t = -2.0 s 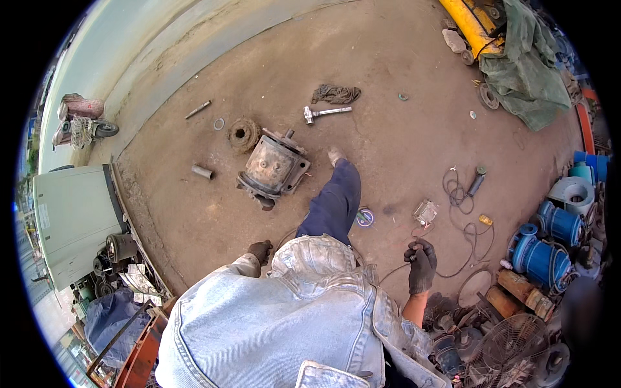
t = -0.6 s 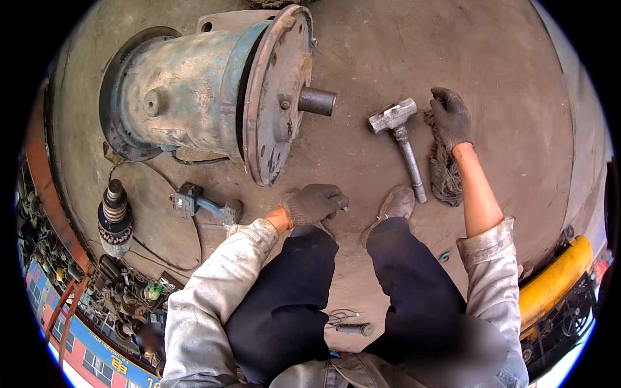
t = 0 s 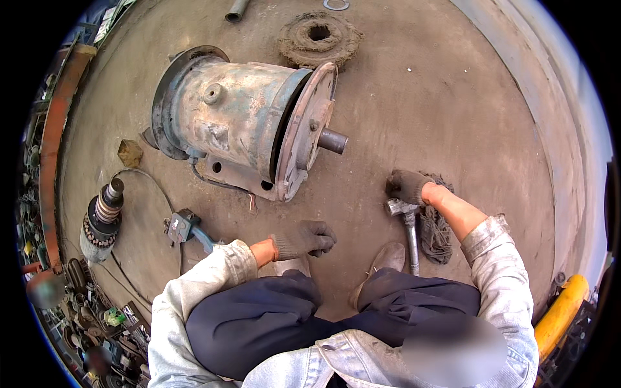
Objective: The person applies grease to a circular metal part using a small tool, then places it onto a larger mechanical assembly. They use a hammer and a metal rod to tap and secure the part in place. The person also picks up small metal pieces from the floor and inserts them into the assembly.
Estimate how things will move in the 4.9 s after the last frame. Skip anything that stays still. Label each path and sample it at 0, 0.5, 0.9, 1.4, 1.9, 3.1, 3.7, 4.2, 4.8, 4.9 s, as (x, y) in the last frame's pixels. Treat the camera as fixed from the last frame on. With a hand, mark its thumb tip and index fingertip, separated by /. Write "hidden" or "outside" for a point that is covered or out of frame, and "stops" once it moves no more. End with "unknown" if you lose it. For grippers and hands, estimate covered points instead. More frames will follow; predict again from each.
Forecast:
small rusty bolt: hidden (352, 215) (363, 130) (336, 94) (319, 86) (322, 88) (322, 88) (317, 89) stops
left hand: (331, 242)/(332, 244) (347, 211)/(350, 221) (341, 197)/(348, 214) (330, 202)/(335, 219) (313, 181)/(322, 203) stops
right hand: (395, 194)/(390, 189) (359, 223)/(354, 204) (365, 144)/(364, 138) (339, 99)/(341, 95) (328, 93)/(332, 89) (333, 96)/(336, 92) (333, 95)/(335, 93) (325, 91)/(326, 99) (328, 94)/(329, 94) (327, 90)/(326, 98)

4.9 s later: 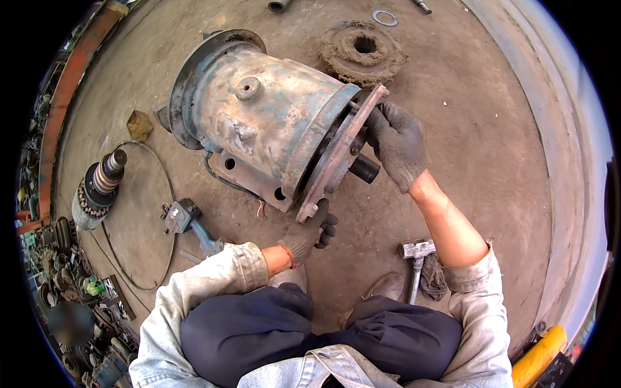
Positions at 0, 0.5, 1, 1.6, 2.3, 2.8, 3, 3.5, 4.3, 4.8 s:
round metal motor end cover: (343, 154) (340, 151) (334, 152) (334, 160) (334, 160) (334, 160) (334, 160) (334, 160) (334, 160) (356, 160)
small rusty bolt: hidden hidden (328, 234) (333, 239) (305, 265) (335, 193) (327, 175) hidden hidden hidden
small rusty bolt: hidden hidden (337, 239) (340, 243) (320, 261) (308, 271) (313, 271) (311, 264) stops
left hand: (326, 201)/(332, 223) (323, 202)/(330, 224) (327, 207)/(345, 223) (336, 227)/(352, 225) (301, 255)/(307, 260) (309, 260)/(309, 263) (309, 270)/(310, 269) (287, 227)/(291, 229) (282, 222)/(285, 225) (323, 219)/(328, 213)
right hand: (369, 110)/(365, 117) (362, 116)/(366, 115) (354, 101)/(347, 103) (345, 242)/(335, 223) (305, 273)/(309, 264) (339, 197)/(339, 190) (331, 179)/(333, 176) (327, 178)/(327, 177) (323, 175)/(323, 169) (347, 179)/(350, 168)

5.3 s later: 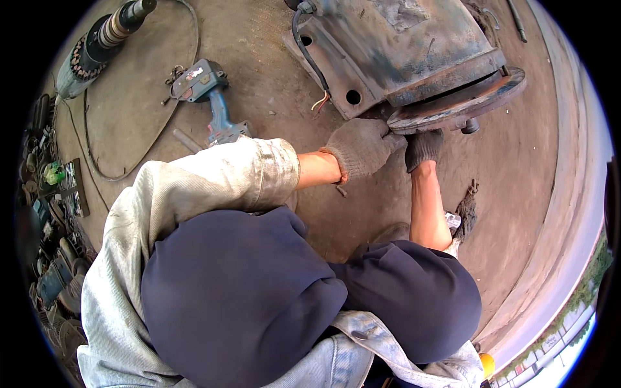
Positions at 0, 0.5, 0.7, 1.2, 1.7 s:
small rusty bolt: hidden hidden hidden (415, 135) (428, 138)
left hand: (400, 143)/(390, 135) (397, 142)/(381, 134) (397, 142)/(381, 123) (391, 134)/(379, 86) (392, 138)/(393, 84)
right hand: (412, 115)/(414, 107) (418, 121)/(415, 117) (422, 131)/(418, 129) (420, 136)/(420, 135) (504, 119)/(504, 111)

